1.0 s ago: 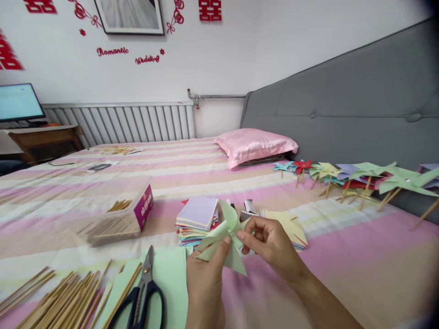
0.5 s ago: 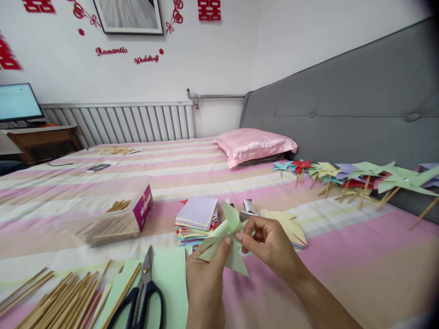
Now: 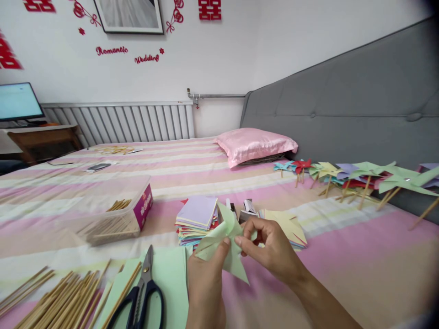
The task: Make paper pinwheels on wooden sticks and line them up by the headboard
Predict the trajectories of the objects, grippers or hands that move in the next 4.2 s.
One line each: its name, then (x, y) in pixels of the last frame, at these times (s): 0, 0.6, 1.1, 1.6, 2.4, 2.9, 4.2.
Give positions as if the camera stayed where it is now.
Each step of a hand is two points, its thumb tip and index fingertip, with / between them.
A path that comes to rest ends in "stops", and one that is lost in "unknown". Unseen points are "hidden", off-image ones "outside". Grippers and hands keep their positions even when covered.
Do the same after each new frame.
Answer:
light green paper pinwheel: (229, 238) (231, 240) (243, 248) (247, 264) (214, 239) (217, 238) (227, 233)
left hand: (229, 234)/(223, 222) (233, 236)/(225, 220) (225, 234)/(237, 239) (252, 261)/(245, 265) (215, 234)/(216, 235) (220, 235)/(214, 241) (230, 237)/(229, 242)
right hand: (236, 237)/(248, 245) (237, 238)/(240, 211) (249, 243)/(243, 214) (252, 260)/(239, 226) (246, 239)/(242, 229) (229, 268)/(228, 260) (234, 242)/(237, 250)

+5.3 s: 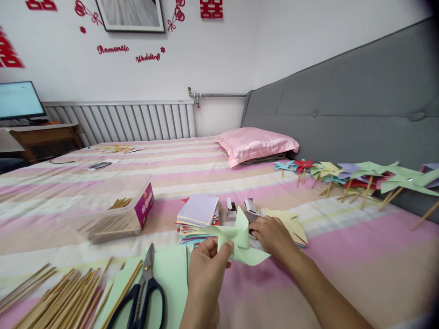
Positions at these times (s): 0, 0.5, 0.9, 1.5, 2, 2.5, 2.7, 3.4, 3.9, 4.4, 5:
light green paper pinwheel: (235, 239) (223, 236) (224, 237) (225, 237) (225, 238) (225, 238) (223, 238) (224, 240) (225, 238) stops
silver thumbtack: hidden hidden hidden hidden hidden hidden (249, 227) (243, 236) (240, 226) (229, 243) (230, 242)
left hand: (234, 239)/(233, 243) (223, 238)/(224, 239) (223, 237)/(225, 241) (224, 237)/(224, 243) (224, 238)/(221, 249) (224, 238)/(224, 247) (222, 239)/(223, 244) (225, 242)/(226, 251) (223, 238)/(224, 244) (224, 236)/(225, 241) (231, 238)/(229, 249)
right hand: (255, 230)/(248, 233) (256, 231)/(248, 231) (256, 230)/(245, 230) (254, 229)/(250, 235) (257, 233)/(249, 235) (253, 232)/(249, 236) (254, 230)/(249, 230) (252, 240)/(244, 242) (245, 225)/(242, 227) (232, 242)/(229, 247) (233, 241)/(231, 244)

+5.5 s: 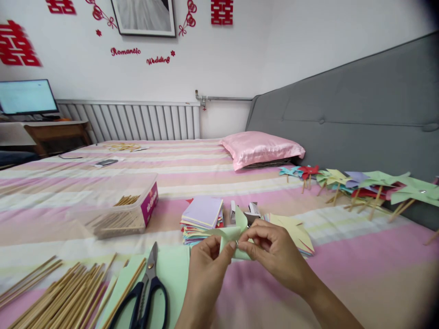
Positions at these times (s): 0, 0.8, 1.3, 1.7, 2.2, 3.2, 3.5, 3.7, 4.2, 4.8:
light green paper pinwheel: (233, 238) (234, 237) (236, 238) (240, 240) (241, 240) (245, 240) (244, 238) (248, 235) (253, 230) (258, 268)
wooden stick: (129, 290) (129, 290) (129, 290) (129, 290) (129, 290) (129, 290) (129, 290) (128, 281) (127, 263) (229, 253)
left hand: (239, 240)/(233, 253) (238, 241)/(236, 251) (239, 240)/(238, 248) (241, 241)/(240, 250) (241, 242)/(239, 252) (214, 240)/(214, 241) unknown
right hand: (241, 243)/(240, 250) (240, 243)/(240, 250) (242, 240)/(244, 214) (241, 241)/(234, 237) (241, 241)/(235, 239) (240, 241)/(239, 242) (241, 240)/(239, 241) (244, 236)/(241, 234) (253, 230)/(248, 227) (256, 259)/(256, 259)

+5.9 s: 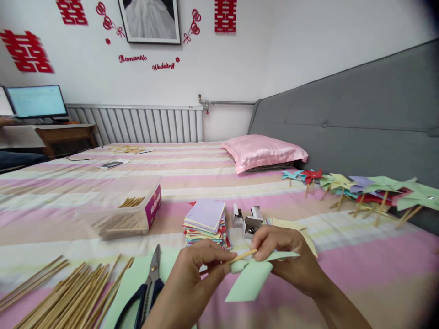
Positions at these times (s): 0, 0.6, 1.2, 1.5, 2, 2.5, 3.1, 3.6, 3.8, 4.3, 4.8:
light green paper pinwheel: (255, 270) (255, 265) (255, 256) (261, 233) (232, 197) (246, 205) (243, 204) (247, 205) (253, 208) (257, 210) (241, 202)
wooden stick: (235, 260) (235, 260) (235, 260) (229, 249) (237, 237) (253, 245) (249, 240) (251, 240) (254, 243) (256, 245) (247, 237)
silver thumbtack: hidden hidden hidden hidden (232, 197) (245, 205) (243, 203) (246, 205) (252, 208) (256, 210) (241, 202)
left hand: (234, 265)/(245, 255) (234, 265)/(246, 259) (235, 263)/(246, 257) (224, 253)/(233, 249) (241, 250)/(240, 257) (257, 259)/(256, 265) (252, 256)/(253, 262) (251, 259)/(253, 265) (253, 264)/(255, 270) (254, 269)/(258, 273) (250, 253)/(251, 259)
right hand: (255, 265)/(257, 263) (256, 260)/(260, 261) (253, 255)/(256, 250) (259, 235)/(259, 232) (289, 204)/(272, 206) (251, 236)/(253, 239) (264, 221)/(266, 230) (272, 213)/(264, 212) (271, 214)/(266, 212) (275, 211)/(269, 208) (250, 229)/(247, 226)

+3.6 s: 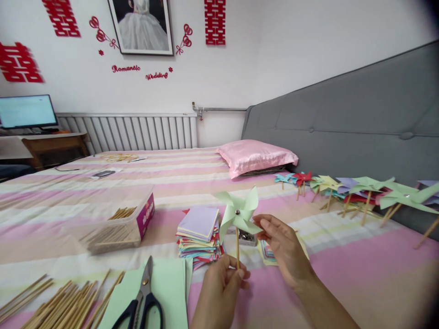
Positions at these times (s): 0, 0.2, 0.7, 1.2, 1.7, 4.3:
light green paper pinwheel: (237, 212) (243, 215) (247, 216) (232, 209) (234, 210) (241, 217)
silver thumbtack: (237, 212) (243, 215) (247, 216) (232, 209) (234, 210) (241, 217)
left hand: (243, 267)/(245, 273) (245, 273)/(247, 278) (246, 277)/(250, 281) (241, 262)/(243, 268) (244, 265)/(245, 272) unknown
right hand: (261, 220)/(254, 219) (260, 221)/(256, 219) (263, 217)/(259, 214) (240, 237)/(238, 234) (236, 248)/(237, 260) (244, 255)/(243, 255)

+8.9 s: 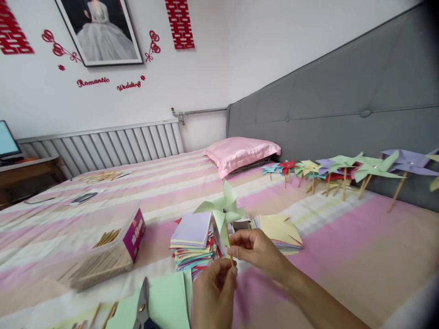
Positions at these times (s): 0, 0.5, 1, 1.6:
right hand: (227, 250)/(229, 250) (229, 247)/(236, 241) (240, 238)/(234, 238) (252, 222)/(248, 216)

